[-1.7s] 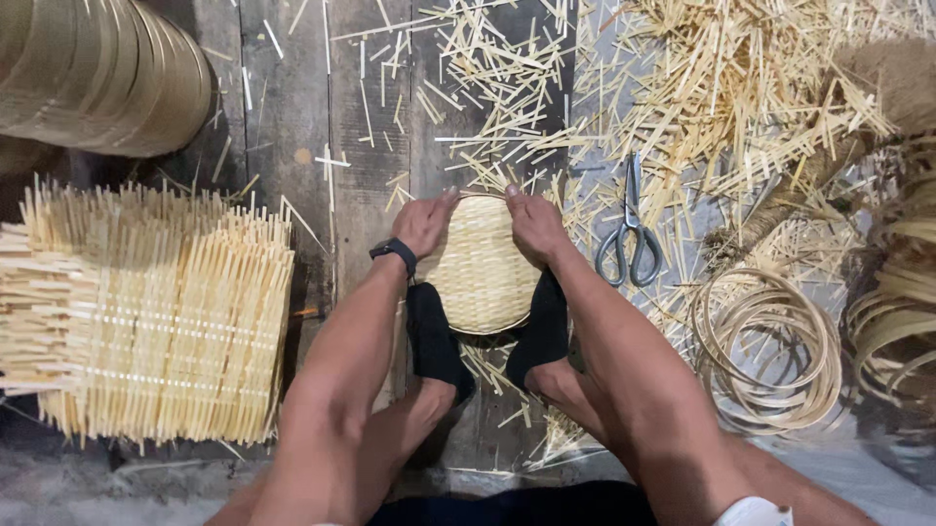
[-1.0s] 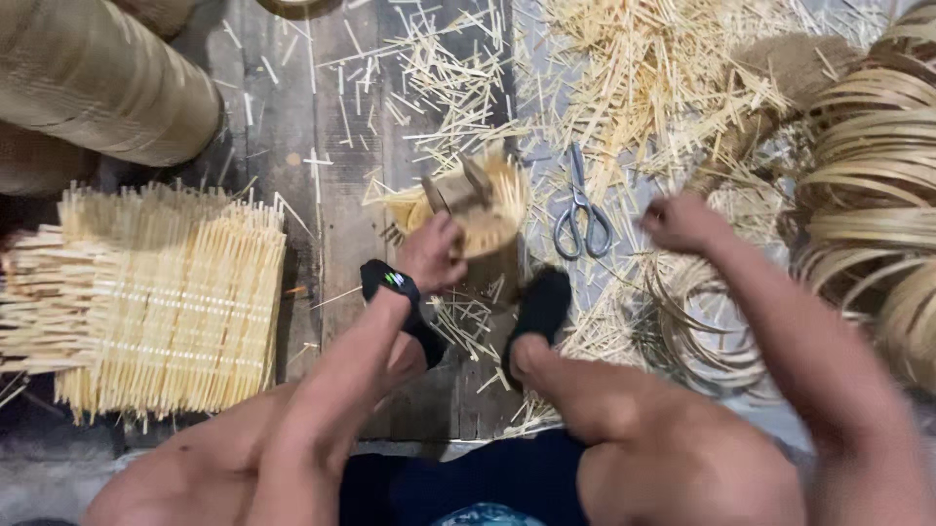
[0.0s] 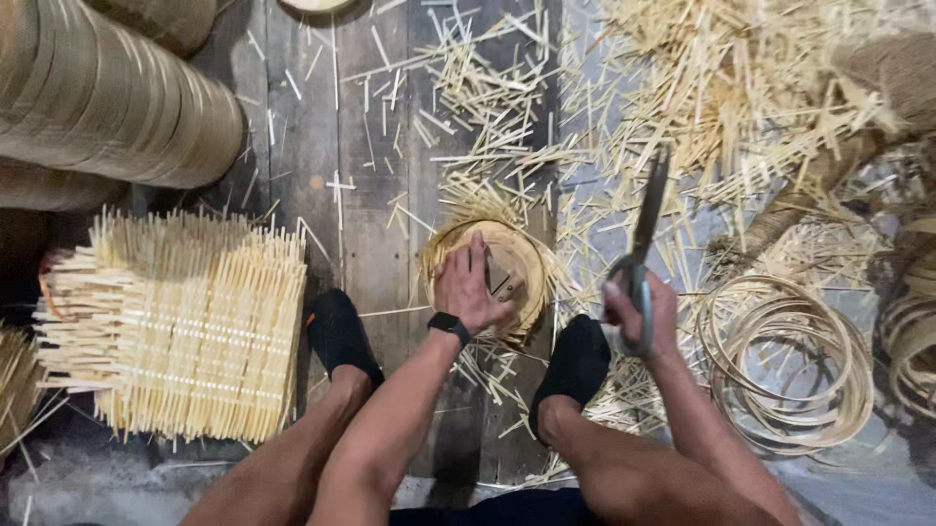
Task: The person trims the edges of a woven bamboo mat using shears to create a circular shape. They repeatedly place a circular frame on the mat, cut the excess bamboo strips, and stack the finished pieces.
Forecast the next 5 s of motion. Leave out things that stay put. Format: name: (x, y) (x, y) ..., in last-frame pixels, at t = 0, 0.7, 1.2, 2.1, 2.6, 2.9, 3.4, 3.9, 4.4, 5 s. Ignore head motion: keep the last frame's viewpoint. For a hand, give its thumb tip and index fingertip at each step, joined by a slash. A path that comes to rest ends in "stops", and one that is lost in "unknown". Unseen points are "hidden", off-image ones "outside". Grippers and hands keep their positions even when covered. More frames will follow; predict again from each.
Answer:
large metal shears: (638, 263) (575, 273) (563, 248) (561, 238) (564, 237) (555, 234) (560, 240) (574, 238) (590, 247) (550, 247)
left hand: (513, 301)/(475, 225) (527, 284)/(459, 230) (519, 301)/(488, 232) (497, 315)/(517, 251) (513, 299)/(503, 253) (502, 315)/(510, 269) (493, 314)/(508, 266) (493, 303)/(487, 238) (518, 284)/(468, 245) (517, 293)/(492, 249)
right hand: (609, 286)/(615, 293) (573, 291)/(606, 268) (577, 271)/(611, 255) (586, 250)/(602, 234) (587, 251)/(601, 234) (581, 256)/(603, 232) (572, 253)/(591, 231) (584, 248)/(611, 248) (595, 274)/(631, 248) (573, 268)/(603, 250)

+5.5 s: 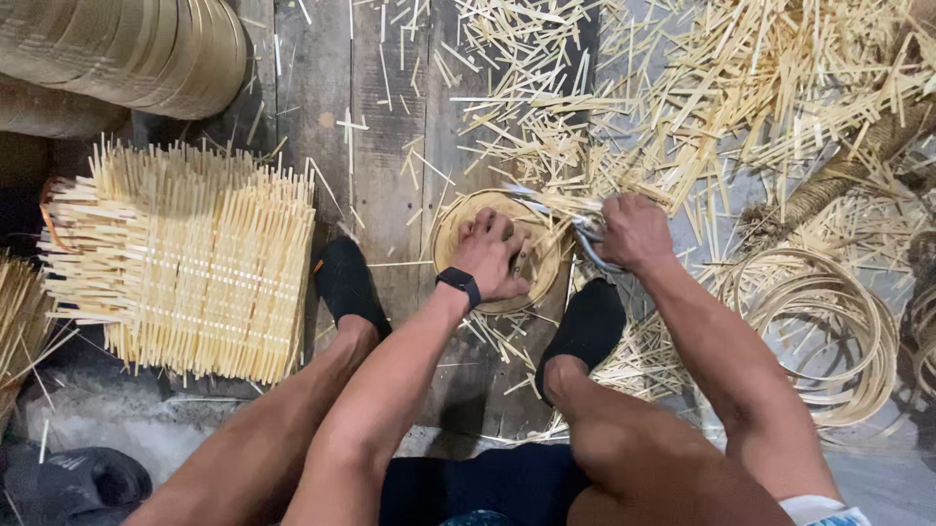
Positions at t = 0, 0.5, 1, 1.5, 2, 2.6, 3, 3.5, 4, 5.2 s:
large metal shears: (576, 216) (587, 217) (694, 182) stops
round wooden mold with handle: (497, 250) (493, 249) (506, 268) (513, 271) (513, 263) (504, 226) (531, 238) (539, 232) (625, 243) (485, 227)
round woven bamboo tray: (497, 250) (494, 248) (515, 258) (518, 265) (516, 264) (507, 227) (531, 222) (540, 211) (456, 231) hidden
left hand: (522, 290)/(526, 239) (505, 297)/(528, 258) (519, 208)/(511, 202) (472, 197)/(465, 190) (463, 236)/(458, 239) (486, 279)/(495, 278) (480, 271)/(484, 235) (499, 211)/(508, 193) (386, 213)/(400, 226) (362, 234)/(343, 210)
right hand: (596, 233)/(617, 212) (599, 228)/(609, 220) (568, 250)/(572, 236) (567, 262)/(585, 258) (573, 259)/(579, 266) (550, 260)/(556, 268) (572, 238)/(536, 232) (551, 233)/(536, 219) (693, 248)/(626, 221) (545, 253)/(535, 243)

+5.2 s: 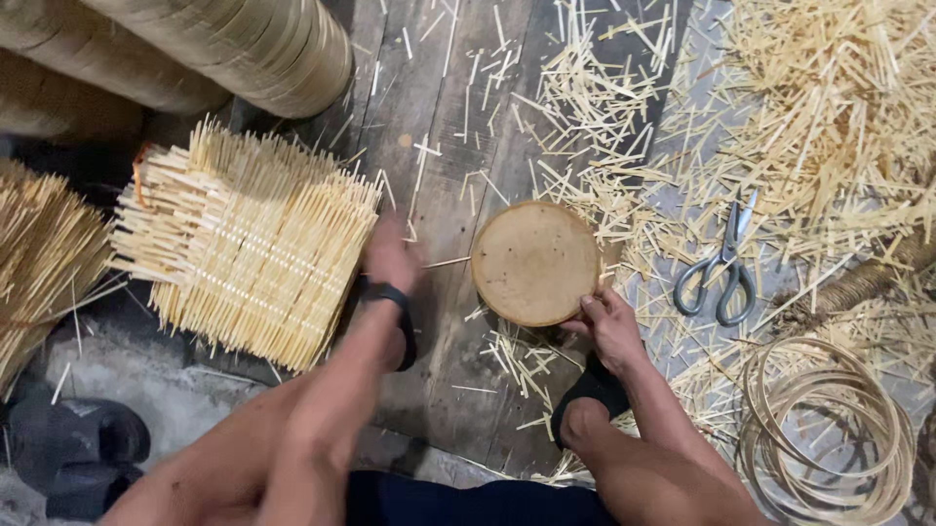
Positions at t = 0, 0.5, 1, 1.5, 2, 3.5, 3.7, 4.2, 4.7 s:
woven bamboo mat: (263, 248) (256, 246) (527, 260) (534, 265) (569, 267) stops
bamboo hoop: hidden hidden hidden hidden hidden (707, 336) (657, 336) (620, 307) (602, 282)
left hand: (419, 247)/(407, 223) (326, 260)/(319, 255) (530, 344)/(553, 317) (463, 261)/(461, 254) (455, 233)/(419, 215) (648, 241)/(667, 251) (581, 202)/(580, 231) (546, 188)/(537, 221) (516, 192)/(513, 229)
right hand: (587, 298)/(578, 287) (593, 297)/(581, 302) (620, 270)/(607, 278) (590, 290)/(597, 272) (724, 327)/(758, 327) (866, 273)/(846, 329) (841, 259)/(779, 300) (794, 251)/(729, 284) (771, 239)/(729, 275)

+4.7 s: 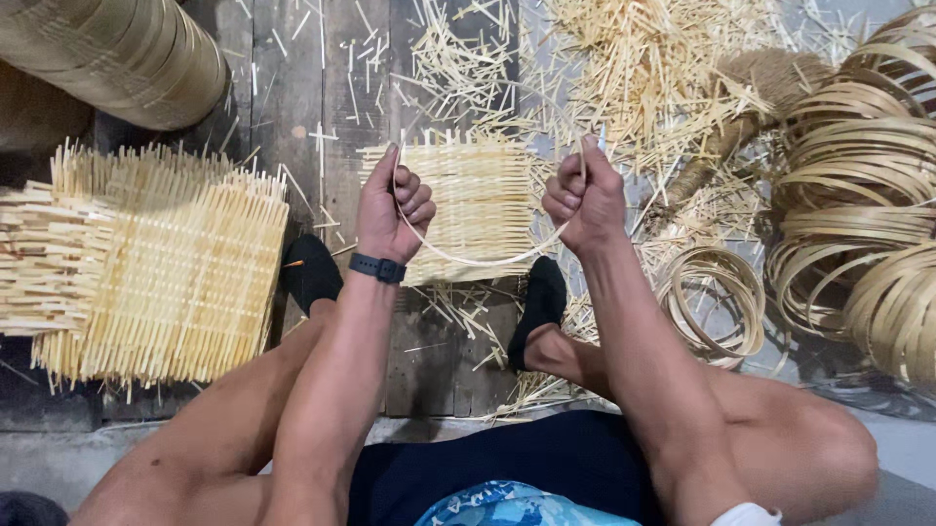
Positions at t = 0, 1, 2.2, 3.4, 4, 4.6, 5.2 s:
woven bamboo mat: (456, 207) (456, 207) (456, 207) (464, 202) (478, 195) (480, 192) (470, 198)
bamboo hoop: (487, 207) (446, 215) (453, 220) (459, 229) (457, 219) (456, 210) hidden
left hand: (387, 146)/(395, 182) (388, 220)/(380, 211) (397, 228)/(387, 222) (437, 163)/(430, 175) (427, 154)/(420, 158) (446, 173)/(428, 175) (439, 253)/(414, 215)
right hand: (598, 132)/(578, 169) (503, 203)/(506, 197) (506, 204)/(512, 200) (462, 165)/(459, 168) (467, 136)/(470, 164) (515, 145)/(518, 128) (578, 227)/(602, 218)

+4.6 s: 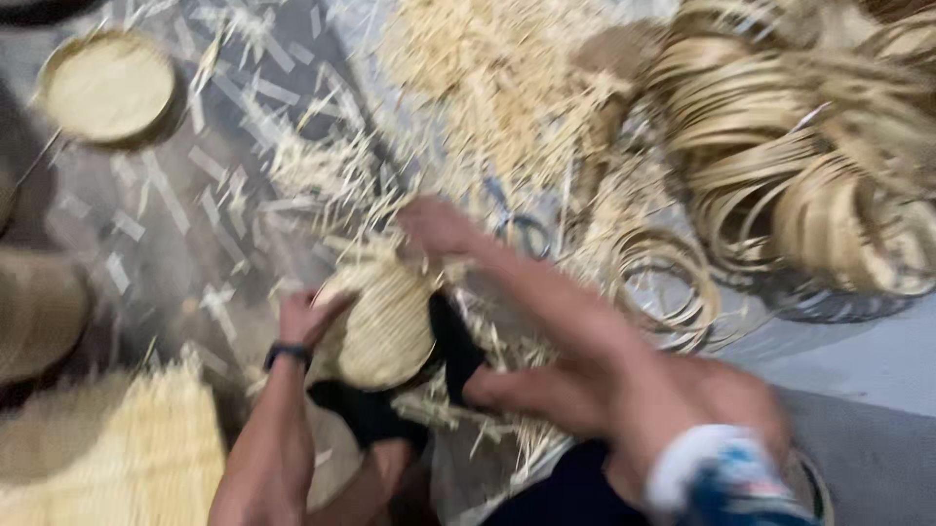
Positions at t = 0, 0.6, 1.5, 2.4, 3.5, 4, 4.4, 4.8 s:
large metal shears: (510, 224) (503, 233) (443, 300) (442, 286) (442, 287) (428, 291) stops
round wooden mold with handle: hidden (371, 334) (373, 327) (372, 336) (371, 345) (382, 349) (384, 352) (373, 348)
woven bamboo mat: (376, 321) (371, 333) (369, 325) (370, 332) (369, 345) (379, 350) (382, 355) (371, 346)
left hand: (348, 297)/(336, 301) (372, 379)/(332, 356) (415, 332)/(344, 302) (402, 355)/(359, 300) (406, 332)/(339, 324) (414, 375)/(390, 327) (401, 397)/(402, 338) (411, 352)/(357, 314)
right hand: (399, 248)/(397, 228) (510, 275)/(529, 255) (425, 316)/(439, 332) (462, 296)/(476, 276) (457, 296)/(469, 274) (450, 295)/(464, 268) (452, 300)/(460, 272) (444, 302)/(459, 271)

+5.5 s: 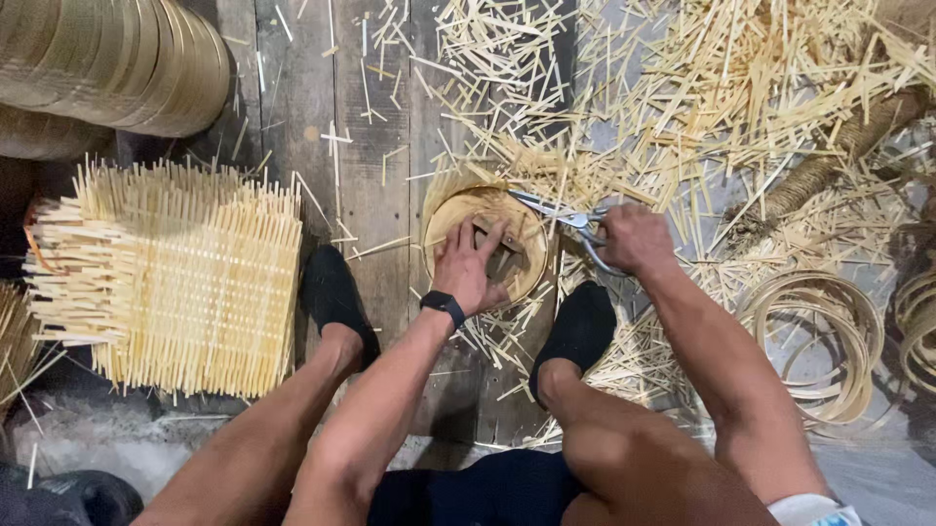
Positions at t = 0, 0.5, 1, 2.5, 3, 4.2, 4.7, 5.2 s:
large metal shears: (575, 219) (570, 217) (559, 216) (674, 189) stops
round wooden mold with handle: (488, 250) (484, 248) (493, 251) (505, 268) (501, 265) (513, 248) (506, 249) (567, 255)
woven bamboo mat: (487, 248) (484, 248) (493, 251) (508, 264) (503, 262) (499, 232) (485, 226) (447, 274)
bamboo hoop: hidden hidden hidden (508, 264) (503, 262) (499, 232) (485, 226) (447, 274)
left hand: (504, 294)/(507, 217) (531, 266)/(489, 209) (513, 289)/(522, 233) (510, 203)/(503, 203) (448, 250)/(444, 253) (475, 284)/(462, 249) (463, 247)/(464, 214) (399, 291)/(401, 290)
right hand: (587, 235)/(610, 223) (581, 232)/(609, 210) (581, 231)/(609, 207) (555, 246)/(562, 252) (559, 268)/(565, 269) (542, 254)/(530, 241) (495, 284)/(511, 258) (588, 291)/(579, 261)

